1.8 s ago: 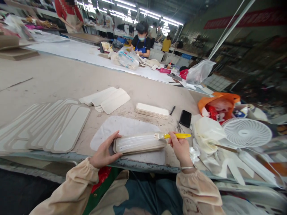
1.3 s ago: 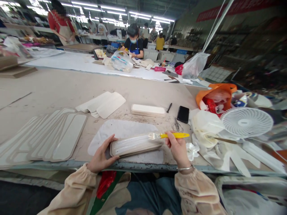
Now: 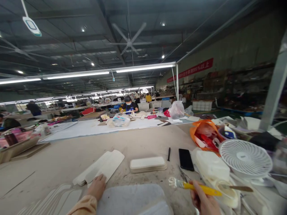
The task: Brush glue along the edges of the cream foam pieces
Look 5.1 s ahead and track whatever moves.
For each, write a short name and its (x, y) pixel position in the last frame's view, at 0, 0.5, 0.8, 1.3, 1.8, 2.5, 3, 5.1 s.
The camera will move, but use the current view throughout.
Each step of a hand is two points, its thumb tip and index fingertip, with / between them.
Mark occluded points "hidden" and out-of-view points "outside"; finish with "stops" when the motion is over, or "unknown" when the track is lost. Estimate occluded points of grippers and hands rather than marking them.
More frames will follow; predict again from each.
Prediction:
yellow glue brush: (196, 188) (189, 189) (185, 189) (177, 191) (172, 199) (171, 200) (170, 206) (188, 198)
cream foam piece: (110, 166) (109, 165) (110, 168) (138, 208) outside outside outside (144, 210)
tan rounded backing board: (152, 210) (152, 210) (152, 210) (152, 210) (152, 210) (152, 210) (152, 210) outside
left hand: (103, 184)/(106, 179) (103, 183)/(105, 185) (97, 175)/(101, 177) (112, 207)/(115, 211) outside outside outside (121, 210)/(121, 203)

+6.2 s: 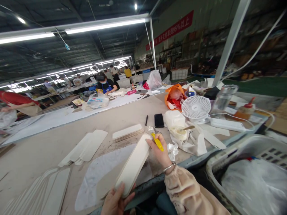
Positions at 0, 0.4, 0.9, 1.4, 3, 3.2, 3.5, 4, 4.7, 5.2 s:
yellow glue brush: (157, 140) (160, 137) (162, 137) (162, 136) (162, 137) (162, 137) (162, 137) (160, 138) (143, 122) (143, 122)
cream foam piece: (134, 165) (139, 163) (143, 160) (143, 162) (143, 165) (145, 162) (146, 163) (142, 168) (125, 133) (128, 131)
tan rounded backing board: (134, 166) (139, 163) (143, 161) (143, 162) (143, 166) (145, 163) (146, 164) (142, 169) (124, 133) (129, 132)
left hand: (127, 183)/(122, 173) (134, 183)/(130, 174) (132, 184)/(130, 170) (132, 182)/(131, 171) (133, 185)/(135, 177) (132, 185)/(136, 178) (136, 187)/(139, 180) (134, 188)/(137, 183) (111, 135)/(110, 137) (115, 134)/(114, 132)
right hand: (149, 140)/(156, 140) (152, 138)/(159, 137) (154, 137)/(162, 136) stops

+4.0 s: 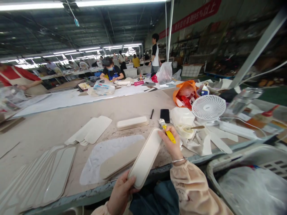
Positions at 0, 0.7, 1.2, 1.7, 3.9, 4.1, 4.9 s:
yellow glue brush: (168, 132) (150, 115) (149, 114) (154, 119) hidden (149, 146) (128, 152)
cream foam piece: (146, 158) (130, 122) (132, 121) stops
tan rounded backing board: (146, 158) (130, 122) (133, 122) stops
tan rounded backing board: (122, 159) (122, 159) (122, 159) (122, 159) hidden (123, 161) (113, 160)
left hand: (137, 174)/(139, 170) (117, 123)/(115, 124) (120, 122)/(119, 120) (109, 130)/(110, 129) unknown
right hand: (160, 132)/(167, 132) (144, 115)/(149, 115) (145, 116)/(147, 115) (149, 120)/(153, 120) unknown

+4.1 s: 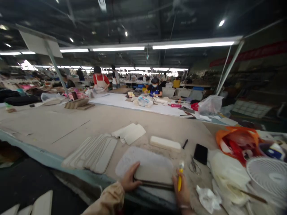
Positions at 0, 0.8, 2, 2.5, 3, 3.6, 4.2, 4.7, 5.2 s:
yellow glue brush: (180, 177) (163, 170) (165, 169) (179, 172) (159, 174) (189, 177) (187, 175) (153, 171) (158, 175)
tan rounded backing board: (155, 176) (152, 171) stops
right hand: (174, 175)/(175, 169) (161, 166)/(158, 166) (163, 166)/(161, 168) (176, 168)/(175, 169) (157, 172)/(155, 174) (186, 173)/(184, 174) (184, 172)/(184, 173) (153, 168)/(152, 170) (156, 173)/(154, 174)

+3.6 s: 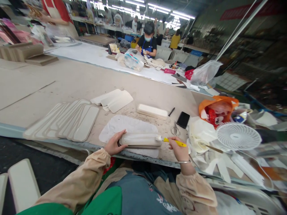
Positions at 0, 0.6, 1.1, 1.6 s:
yellow glue brush: (171, 141) (170, 140) (138, 138) (143, 141)
right hand: (169, 139)/(168, 139) (168, 138)/(167, 138) (138, 136)/(137, 137) (141, 140)/(140, 141)

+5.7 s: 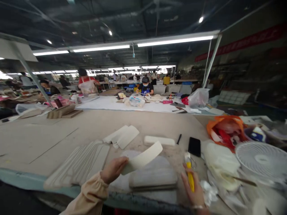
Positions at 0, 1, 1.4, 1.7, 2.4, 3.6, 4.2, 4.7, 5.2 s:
yellow glue brush: (190, 173) (180, 168) (179, 169) (178, 170) (177, 171) (160, 174) (182, 182) (185, 180) (181, 159)
cream foam piece: (142, 159) (154, 174) (153, 174) (154, 175) (153, 176) (151, 177) (152, 176) (156, 176) (157, 176)
left hand: (127, 162)/(128, 167) (130, 162)/(132, 165) (134, 180)/(132, 170) (136, 191)/(136, 179) (134, 188)/(135, 182) (134, 178)/(132, 173) (135, 177)/(132, 172) (151, 174)/(153, 166) (158, 167)/(156, 167)
right hand: (181, 175)/(185, 171) (171, 167)/(177, 168) (171, 169)/(176, 169) (171, 169)/(176, 169) (170, 171)/(174, 170) (155, 182)/(156, 178) (173, 184)/(177, 181) (177, 180)/(181, 181) (172, 159)/(177, 159)

